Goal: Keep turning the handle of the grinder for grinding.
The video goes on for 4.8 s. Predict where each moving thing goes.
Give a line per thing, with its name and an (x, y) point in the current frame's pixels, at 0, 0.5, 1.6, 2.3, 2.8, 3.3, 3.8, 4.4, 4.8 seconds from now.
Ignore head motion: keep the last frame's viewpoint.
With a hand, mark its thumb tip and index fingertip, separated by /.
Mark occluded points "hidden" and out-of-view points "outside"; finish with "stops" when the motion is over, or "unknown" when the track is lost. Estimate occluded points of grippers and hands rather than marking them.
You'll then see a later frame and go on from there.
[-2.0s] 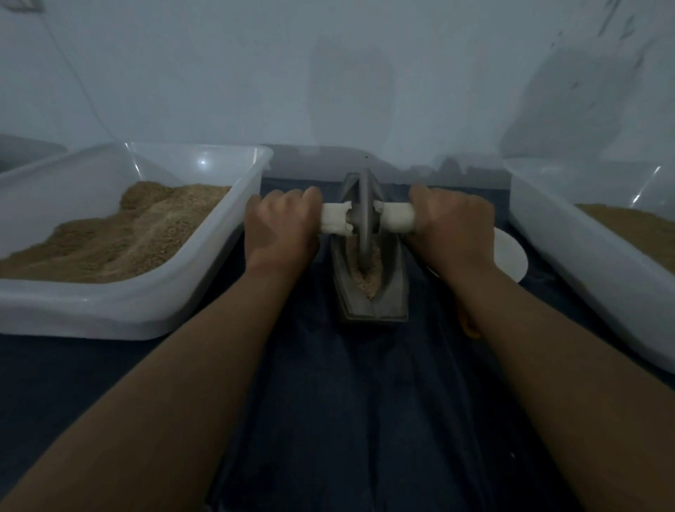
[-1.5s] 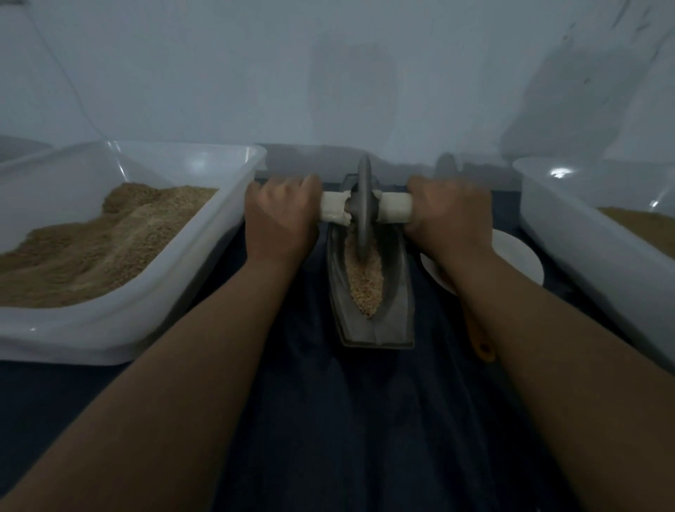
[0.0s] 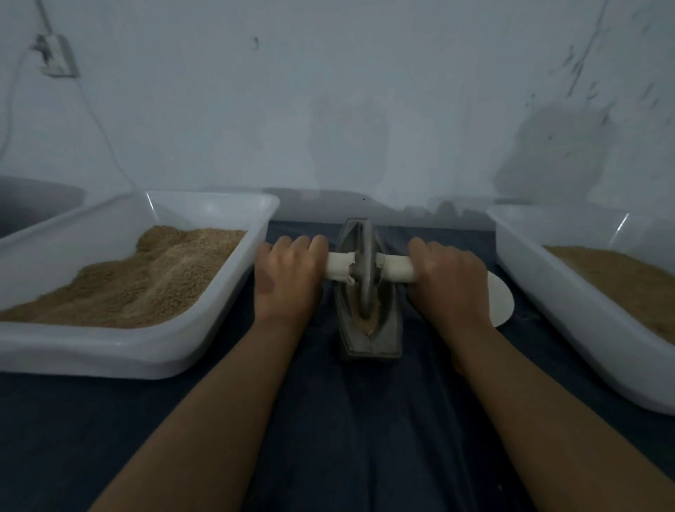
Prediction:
metal grinding wheel with white handles: (367, 267) (364, 251) (357, 250) (359, 241) (362, 253) (370, 285) (368, 284) (367, 280) (367, 244)
left hand: (299, 267)/(311, 265) (309, 251)/(316, 250) (314, 256)/(318, 252) (316, 243)/(320, 236) (337, 225)/(320, 260) (319, 253)/(300, 282) (315, 254)/(309, 281) (307, 269)/(308, 276) (322, 214)/(316, 229)
right hand: (430, 274)/(425, 269) (396, 260)/(408, 250) (392, 262)/(397, 245) (393, 254)/(399, 239) (393, 266)/(397, 251) (414, 307)/(416, 289) (413, 305)/(418, 286) (410, 306)/(414, 281) (389, 263)/(398, 249)

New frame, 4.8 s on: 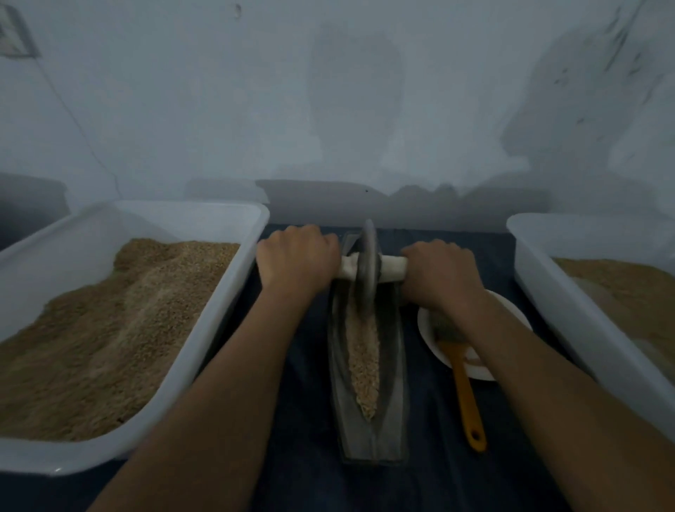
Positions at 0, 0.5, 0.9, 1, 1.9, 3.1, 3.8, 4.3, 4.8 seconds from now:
metal grinding wheel with white handles: (368, 268) (366, 296) (366, 329) (367, 335) (369, 272) (369, 301) (362, 280) (361, 319) (364, 325)
left hand: (316, 237)/(310, 251) (305, 276)/(309, 293) (298, 322)/(303, 337) (294, 326)/(297, 342) (317, 254)/(314, 262) (320, 275)/(318, 292) (312, 256)/(314, 270) (310, 299)/(306, 317) (311, 313)/(307, 322)
right hand: (393, 288)/(404, 271) (405, 307)/(411, 289) (419, 352)/(424, 327) (426, 366)/(431, 340) (397, 289)/(404, 272) (408, 313)/(416, 298) (401, 292)/(411, 277) (418, 337)/(424, 317) (422, 351)/(427, 326)

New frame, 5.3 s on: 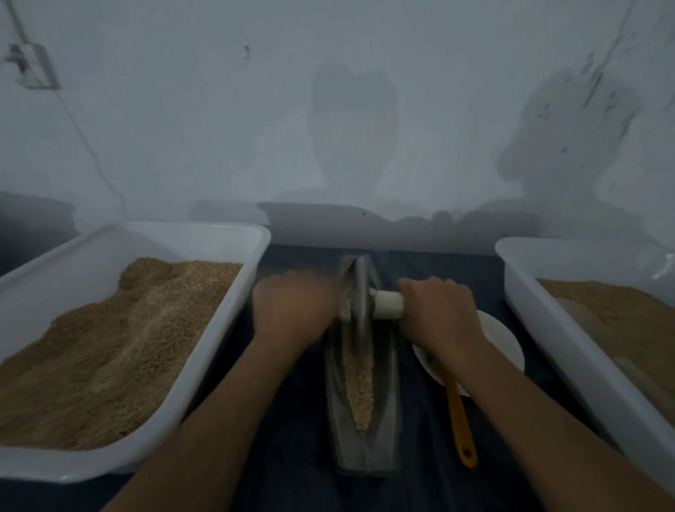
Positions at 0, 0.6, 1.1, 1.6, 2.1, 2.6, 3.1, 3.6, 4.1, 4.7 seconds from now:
metal grinding wheel with white handles: (362, 304) (353, 288) (356, 304) (359, 350) (358, 323) (364, 291) (361, 308) (360, 351) (360, 333) (359, 307)
left hand: (317, 289)/(311, 304) (317, 268)/(306, 282) (310, 283)/(301, 295) (308, 334)/(296, 360) (307, 316)/(308, 323) (315, 261)/(313, 270) (312, 286)/(309, 288) (310, 334)/(305, 349) (309, 320)/(303, 335) (308, 285)/(309, 301)
right hand: (397, 314)/(406, 301) (393, 303)/(400, 288) (397, 318)/(402, 302) (413, 362)/(418, 345) (407, 338)/(414, 323) (392, 309)/(403, 295) (397, 317)/(404, 305) (423, 373)/(428, 348) (407, 352)/(414, 330) (398, 314)/(404, 300)

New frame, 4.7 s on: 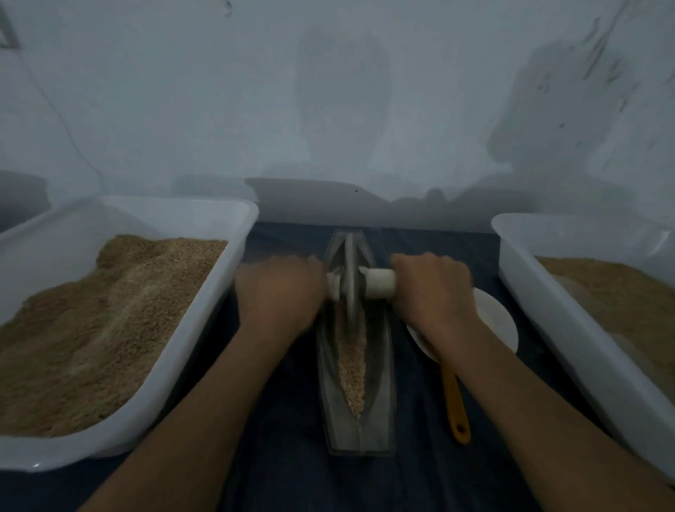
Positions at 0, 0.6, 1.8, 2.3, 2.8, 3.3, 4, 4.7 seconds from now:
metal grinding wheel with white handles: (351, 284) (354, 269) (354, 269) (349, 309) (354, 325) (349, 274) (358, 280) (347, 293)
left hand: (298, 261)/(300, 278) (297, 244)/(304, 261) (302, 244)/(307, 259) (297, 293)/(292, 313) (300, 310)/(293, 338) (296, 249)/(300, 269) (307, 247)/(306, 280) (296, 278)/(296, 297)
right hand: (392, 292)/(398, 277) (389, 283)/(395, 268) (388, 284)/(394, 269) (407, 324)/(408, 304) (415, 339)/(414, 319) (390, 282)/(396, 266) (396, 291)/(400, 273) (401, 305)/(402, 286)

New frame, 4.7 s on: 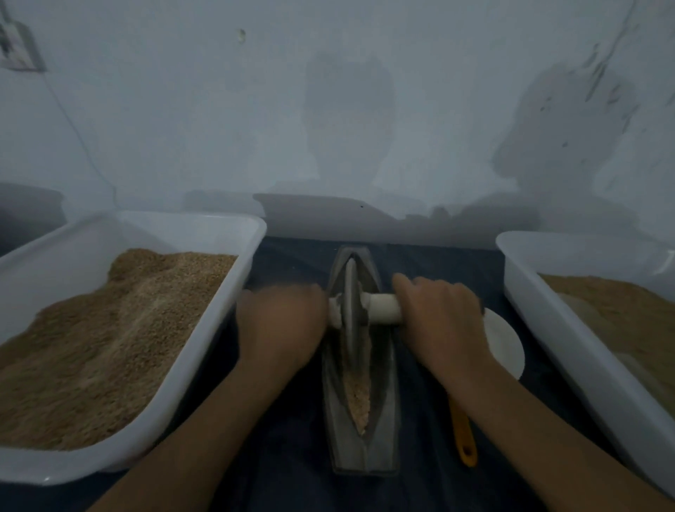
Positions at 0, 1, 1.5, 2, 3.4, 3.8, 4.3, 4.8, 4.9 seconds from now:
metal grinding wheel with white handles: (352, 309) (355, 308) (368, 346) (351, 300) (354, 302) (362, 311) (367, 336) (352, 297) (355, 309)
left hand: (303, 294)/(303, 312) (302, 298)/(303, 302) (311, 315)/(299, 346) (308, 291)/(306, 295) (310, 291)/(307, 303) (315, 288)/(310, 310) (317, 309)/(307, 340) (306, 290)/(305, 302) (308, 292)/(305, 312)
right hand: (407, 322)/(408, 303) (399, 322)/(408, 302) (422, 378)/(425, 348) (394, 307)/(402, 293) (395, 312)/(400, 294) (404, 326)/(410, 311) (415, 360)/(419, 335) (395, 304)/(402, 285) (401, 322)/(405, 302)

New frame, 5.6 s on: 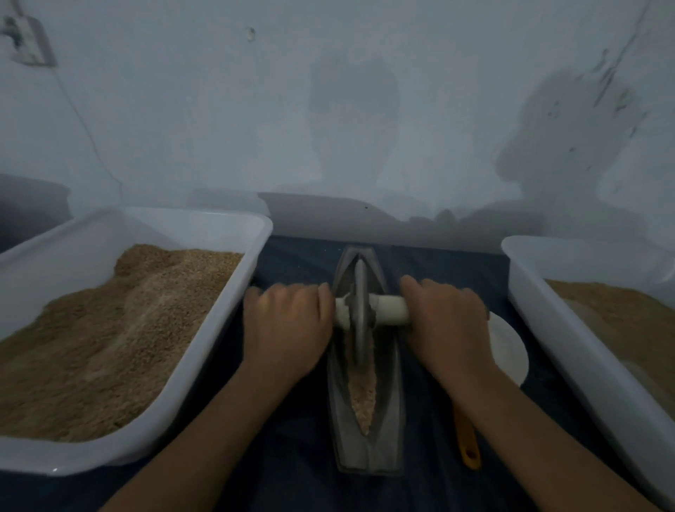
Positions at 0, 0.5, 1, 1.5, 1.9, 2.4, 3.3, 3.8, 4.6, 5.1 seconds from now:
metal grinding wheel with white handles: (361, 310) (365, 285) (359, 333) (358, 311) (359, 307) (363, 344) (360, 302) (370, 344) (375, 347) (353, 287)
left hand: (315, 287)/(312, 310) (308, 264)/(316, 282) (313, 310)/(306, 340) (313, 292)/(309, 315) (324, 287)/(313, 299) (316, 322)/(304, 351) (315, 276)/(311, 294) (318, 321)/(314, 329) (322, 325)/(313, 326) (311, 276)/(309, 288)
right hand: (409, 324)/(413, 306) (397, 296)/(406, 283) (429, 356)/(426, 331) (415, 325)/(412, 304) (412, 324)/(414, 302) (435, 363)/(430, 334) (412, 321)/(416, 299) (436, 364)/(430, 337) (440, 375)/(430, 342) (399, 293)/(401, 277)

